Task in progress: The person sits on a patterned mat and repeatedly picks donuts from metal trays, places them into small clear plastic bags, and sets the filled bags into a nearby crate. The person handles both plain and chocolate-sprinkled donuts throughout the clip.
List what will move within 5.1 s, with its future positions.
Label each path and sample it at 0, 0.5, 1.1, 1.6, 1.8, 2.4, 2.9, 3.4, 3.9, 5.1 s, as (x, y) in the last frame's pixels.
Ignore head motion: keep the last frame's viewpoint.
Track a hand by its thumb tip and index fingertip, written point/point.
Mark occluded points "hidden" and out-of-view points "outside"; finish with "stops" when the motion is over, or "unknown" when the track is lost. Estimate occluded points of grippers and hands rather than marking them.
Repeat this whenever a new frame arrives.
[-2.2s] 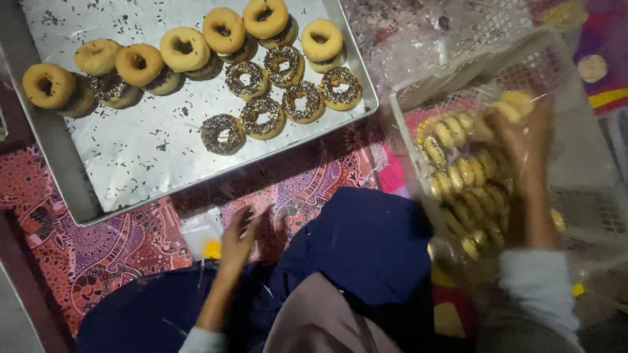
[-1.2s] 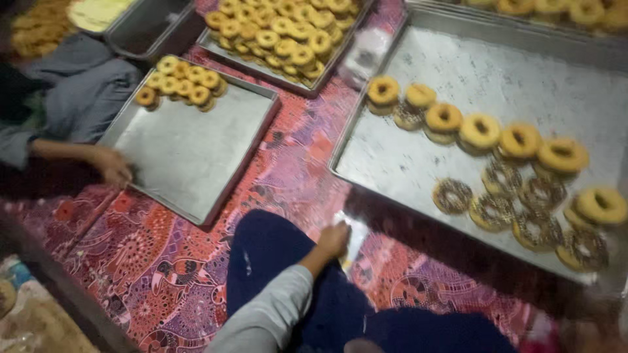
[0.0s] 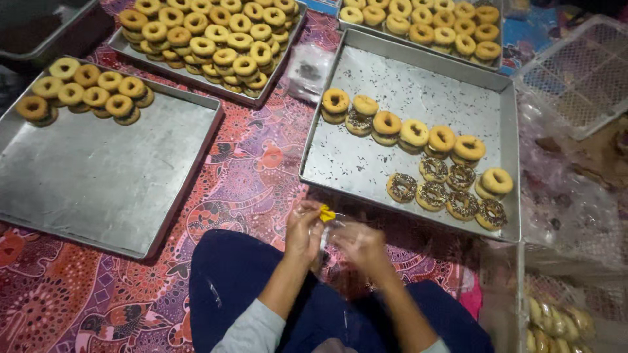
chocolate-sprinkled donut: (401, 187) (407, 177) (324, 208) (277, 274) (253, 291) (262, 280) (259, 307) (268, 282) (265, 281) (229, 262)
clear bag with yellow label: (331, 221) (301, 202) (324, 204) (278, 270) (256, 282) (263, 275) (258, 299) (267, 279) (264, 277) (229, 262)
left hand: (316, 211)/(311, 200) (283, 194)/(290, 194) (325, 219)/(332, 208) (264, 266)/(269, 262) (246, 271)/(254, 269) (247, 272)/(250, 264) (225, 271)/(241, 267) (249, 273)/(252, 273) (248, 275)/(242, 268) (209, 281)/(214, 286)
right hand: (344, 231)/(342, 223) (393, 198)/(409, 172) (323, 225)/(339, 197) (291, 264)/(290, 255) (263, 283)/(263, 278) (302, 247)/(299, 232) (275, 277)/(269, 267) (276, 252)/(270, 256) (276, 250)/(276, 263) (259, 263)/(259, 266)

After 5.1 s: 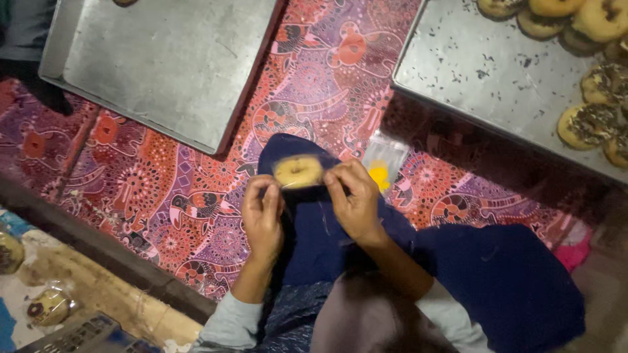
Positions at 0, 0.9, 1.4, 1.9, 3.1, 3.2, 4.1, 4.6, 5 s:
chocolate-sprinkled donut: (297, 172) hidden hidden (452, 194) stops
chocolate-sprinkled donut: (605, 86) (605, 86) (605, 86) (605, 86) (443, 127) (427, 133) (390, 171) (348, 200) (317, 212)
clear bag with yellow label: (297, 172) hidden hidden (451, 194) stops
clear bag with yellow label: hidden (398, 169) (423, 170) (465, 135) (439, 113) (420, 119) (379, 166) (347, 200) (319, 205)
left hand: (276, 189)/(281, 195) (399, 172)/(402, 166) (413, 144)/(417, 134) (453, 114)/(446, 91) (406, 98)/(435, 79) (382, 90)/(411, 75) (379, 189)/(380, 179) (341, 217)/(336, 203) (305, 191)/(309, 186)
right hand: (331, 180)/(330, 182) (434, 163)/(453, 146) (432, 158)/(448, 139) (515, 137)/(506, 135) (442, 155)/(479, 120) (434, 163)/(463, 130) (396, 184)/(397, 167) (352, 198)/(349, 187) (329, 201)/(334, 195)

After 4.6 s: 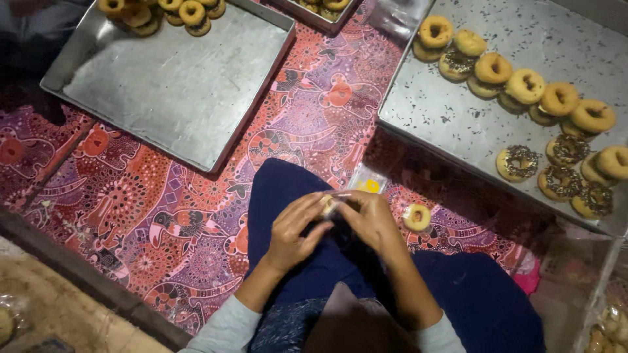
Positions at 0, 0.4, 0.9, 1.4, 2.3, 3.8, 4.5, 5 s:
chocolate-sprinkled donut: (330, 206) (299, 215) (324, 219) (344, 213) (318, 202) (354, 200) (439, 206) (439, 206)
clear bag with yellow label: (330, 204) (299, 207) (318, 207) (339, 205) (319, 196) (355, 198) (440, 204) (440, 204)
clear bag with yellow label: hidden hidden hidden hidden hidden hidden (381, 192) (400, 176)
left hand: (324, 218)/(321, 204) (291, 196)/(296, 193) (307, 189)/(308, 183) (327, 204)/(315, 190) (311, 192)/(312, 185) (341, 202)/(338, 205) (379, 173)/(372, 176) (384, 174)/(382, 171)
right hand: (334, 204)/(331, 196) (314, 204)/(318, 201) (319, 188)/(321, 172) (331, 218)/(352, 188) (320, 195)/(319, 180) (359, 206)/(361, 200) (403, 187)/(417, 182) (404, 177)/(408, 176)

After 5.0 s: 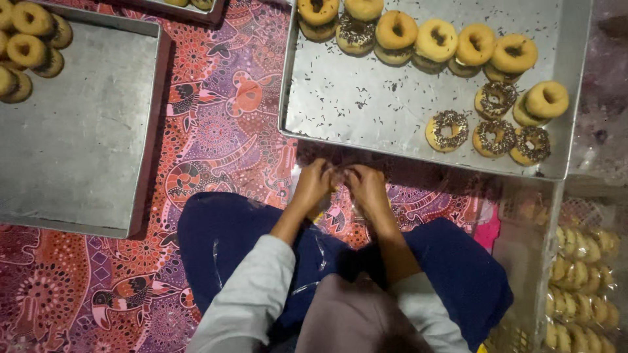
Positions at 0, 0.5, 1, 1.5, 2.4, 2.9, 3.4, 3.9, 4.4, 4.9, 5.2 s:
chocolate-sprinkled donut: (446, 130) (446, 130) (446, 130) (446, 130) (446, 130) (446, 130) (446, 130) (446, 130) (439, 119) (332, 200) (333, 180)
clear bag with yellow label: (336, 186) (363, 195) (367, 170) (355, 146) (448, 165) (485, 172) (485, 172) (464, 215) (472, 209) (479, 205) (479, 205)
clear bag with yellow label: hidden hidden hidden hidden (313, 190) (325, 196) (331, 189) (318, 182) (312, 178) (318, 185) (330, 177)
left hand: (328, 170)/(324, 166) (345, 187)/(348, 183) (359, 210)/(353, 191) (340, 155)/(347, 161) (309, 189)/(310, 182) (316, 186)/(313, 170) (335, 186)/(325, 169) (298, 160)/(312, 163) (286, 161)/(302, 161) (288, 169)/(312, 156) (338, 219)/(315, 188)
right hand: (347, 173)/(351, 169) (360, 196)/(359, 175) (361, 192)/(366, 166) (357, 171)/(364, 151) (476, 171)/(472, 163) (341, 198)/(345, 180) (347, 224)/(346, 207) (453, 211)/(460, 199) (423, 141)/(461, 117) (328, 219)/(343, 190) (334, 197)/(350, 164)

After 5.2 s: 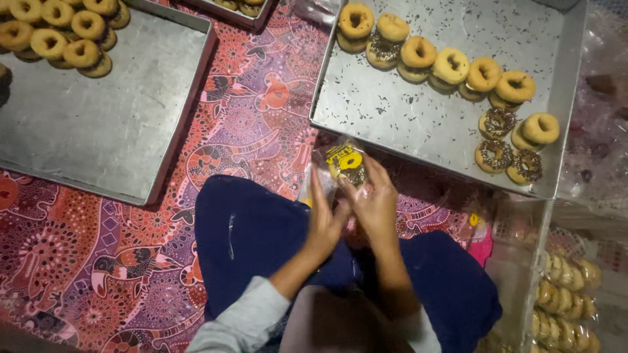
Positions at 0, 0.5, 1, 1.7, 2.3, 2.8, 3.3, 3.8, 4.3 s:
chocolate-sprinkled donut: hidden hidden hidden hidden hidden (381, 211) (380, 203) (580, 243) hidden
chocolate-sprinkled donut: (383, 208) (383, 208) (383, 208) (383, 208) (383, 208) (382, 208) (382, 200) (581, 241) hidden
chocolate-sprinkled donut: (347, 168) (275, 242) (271, 245) (253, 240) (265, 227) (384, 204) (387, 198) (585, 239) hidden
clear bag with yellow label: hidden hidden hidden hidden hidden (381, 211) (380, 203) (580, 243) hidden
clear bag with yellow label: (381, 208) (381, 208) (381, 208) (381, 208) (381, 208) (381, 208) (381, 200) (580, 241) hidden
clear bag with yellow label: (344, 165) (275, 237) (272, 241) (255, 232) (263, 227) (382, 204) (383, 197) (582, 239) hidden
left hand: (349, 203)/(330, 174) (261, 227)/(269, 227) (269, 230)/(271, 222) (225, 224)/(234, 216) (254, 244)/(253, 247) (378, 196)/(369, 197) (375, 191)/(374, 189) (363, 188)/(358, 179) (316, 174)/(314, 172)
right hand: (347, 184)/(363, 155) (285, 235)/(289, 228) (276, 233)/(265, 215) (274, 218)/(261, 215) (283, 229)/(288, 225) (391, 203)/(394, 198) (382, 189)/(394, 187) (583, 217)/(587, 207) (557, 218)/(570, 213)

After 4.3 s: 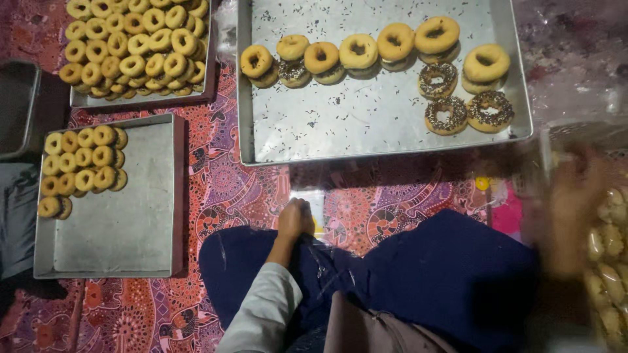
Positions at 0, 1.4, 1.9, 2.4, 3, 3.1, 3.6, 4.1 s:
chocolate-sprinkled donut: (438, 80) (439, 77) (307, 191) (282, 217) (235, 301) (234, 297) (250, 277) (254, 293)
clear bag with yellow label: (309, 210) (304, 180) (294, 184) (276, 211) (239, 289) (238, 290) (256, 271) (254, 281)
left hand: (308, 208)/(305, 208) (280, 171)/(286, 172) (257, 171)/(267, 159) (304, 250)/(279, 223) (230, 279)/(236, 273) (235, 278)/(240, 271) (234, 289)/(227, 275) (226, 294)/(230, 277)
right hand: (573, 160)/(588, 148) (415, 93)/(459, 79) (308, 213)/(313, 179) (294, 228)/(291, 192) (237, 294)/(230, 284) (235, 296)/(217, 284) (271, 281)/(267, 256) (272, 281)/(268, 264)

